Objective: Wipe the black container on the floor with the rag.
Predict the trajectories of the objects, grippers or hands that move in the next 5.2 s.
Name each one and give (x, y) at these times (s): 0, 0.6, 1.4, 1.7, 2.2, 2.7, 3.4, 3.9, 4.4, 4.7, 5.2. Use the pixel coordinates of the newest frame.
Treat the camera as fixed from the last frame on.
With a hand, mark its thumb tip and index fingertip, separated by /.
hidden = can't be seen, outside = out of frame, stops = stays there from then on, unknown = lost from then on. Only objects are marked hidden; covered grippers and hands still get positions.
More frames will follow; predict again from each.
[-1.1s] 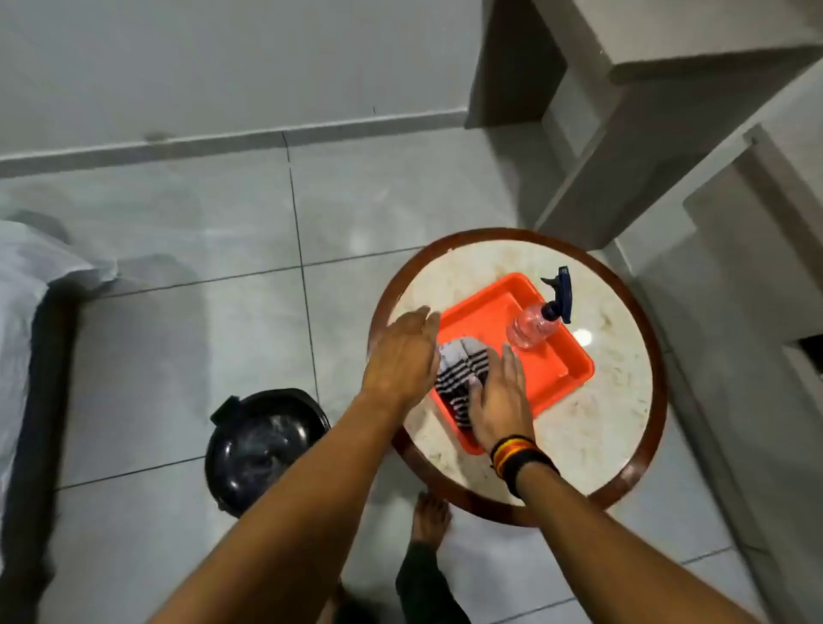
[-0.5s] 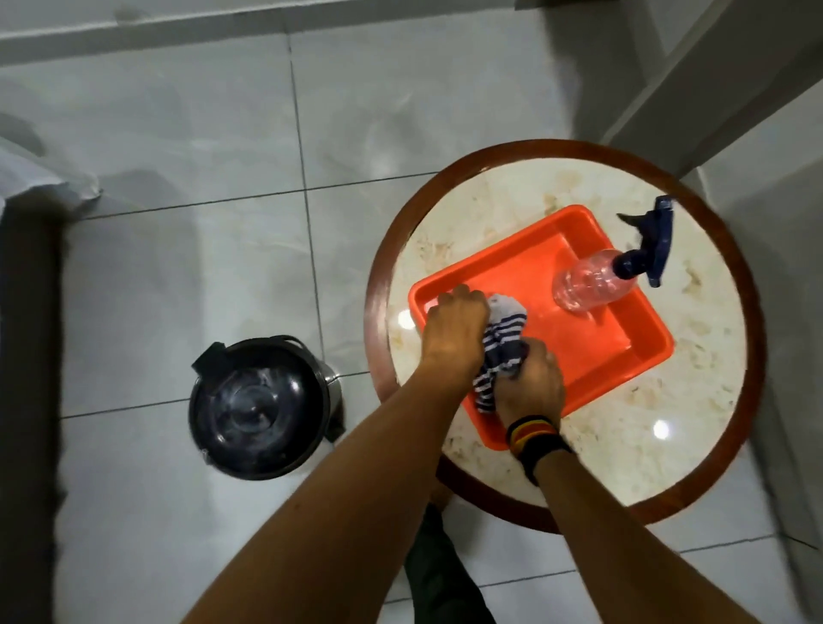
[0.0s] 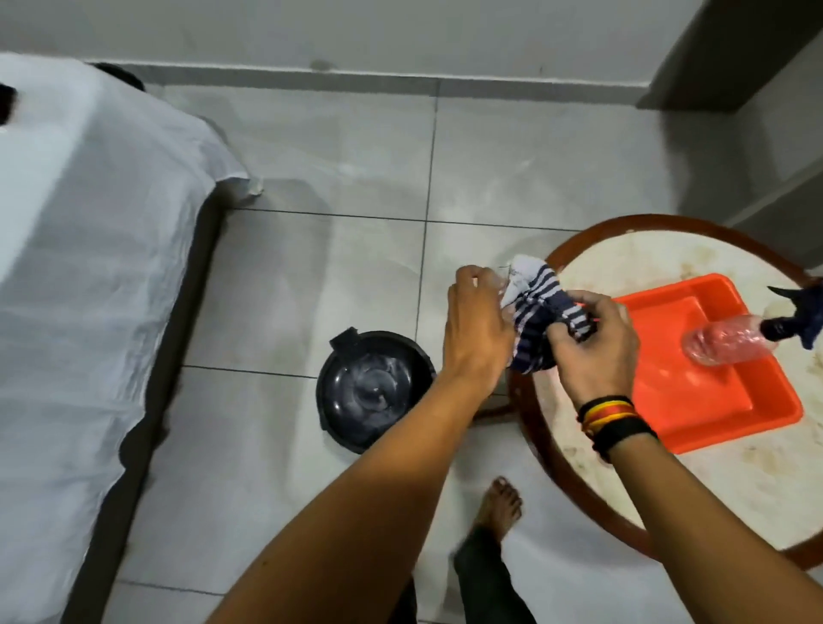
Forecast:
striped black and white rag: (540, 313) (377, 398) (380, 389) (384, 350) (385, 355) (369, 344) (404, 388) (380, 346) (378, 353) (387, 369) (394, 345)
round black lidded container: (375, 389) (375, 389) (376, 385) (376, 385) (376, 385) (377, 386) (377, 384) (374, 367) (368, 365) (371, 368) (370, 360)
left hand: (503, 309)/(500, 284) (374, 418)/(341, 386) (396, 428)/(345, 378) (395, 434)/(340, 378) (396, 434)/(340, 377) (396, 434)/(341, 378) (326, 415)/(364, 337) (383, 428)/(337, 360) (384, 419)/(326, 363) (392, 422)/(330, 371) (395, 413)/(328, 371)
right hand: (558, 331)/(566, 300) (401, 376)/(404, 351) (379, 404)/(373, 375) (373, 355)/(386, 332) (382, 361)/(389, 335) (364, 345)/(366, 328) (396, 389)/(419, 369) (373, 365)/(368, 342) (365, 372)/(361, 348) (375, 386)/(375, 361) (389, 346)/(402, 327)

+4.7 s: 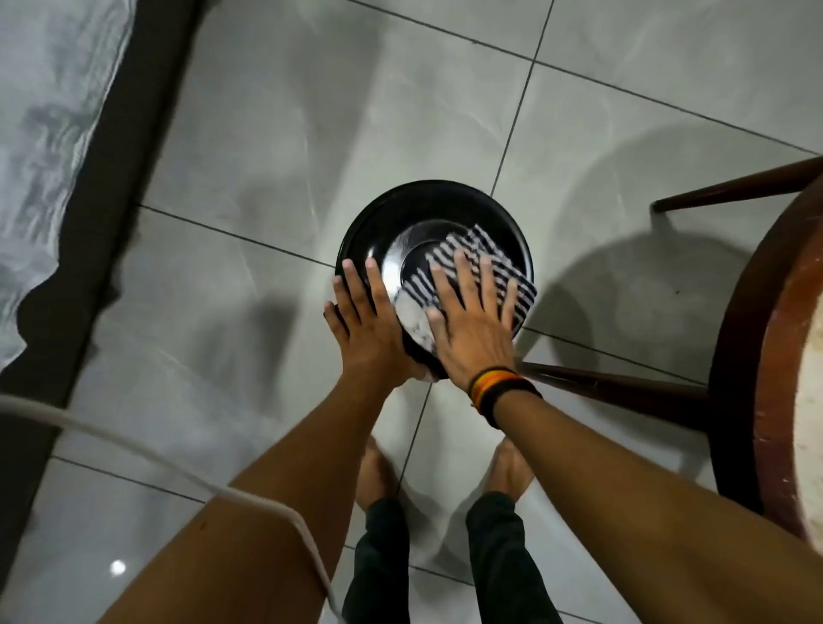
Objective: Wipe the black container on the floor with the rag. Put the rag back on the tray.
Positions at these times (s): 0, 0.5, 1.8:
striped black and white rag: (463, 286) (484, 248) (608, 324)
round black lidded container: (435, 277) (435, 262) (500, 271)
left hand: (453, 370)/(365, 267) (458, 355)/(361, 266) (593, 312)/(598, 283)
right hand: (437, 309)/(443, 266) (474, 247)/(499, 218) (669, 319)/(667, 320)

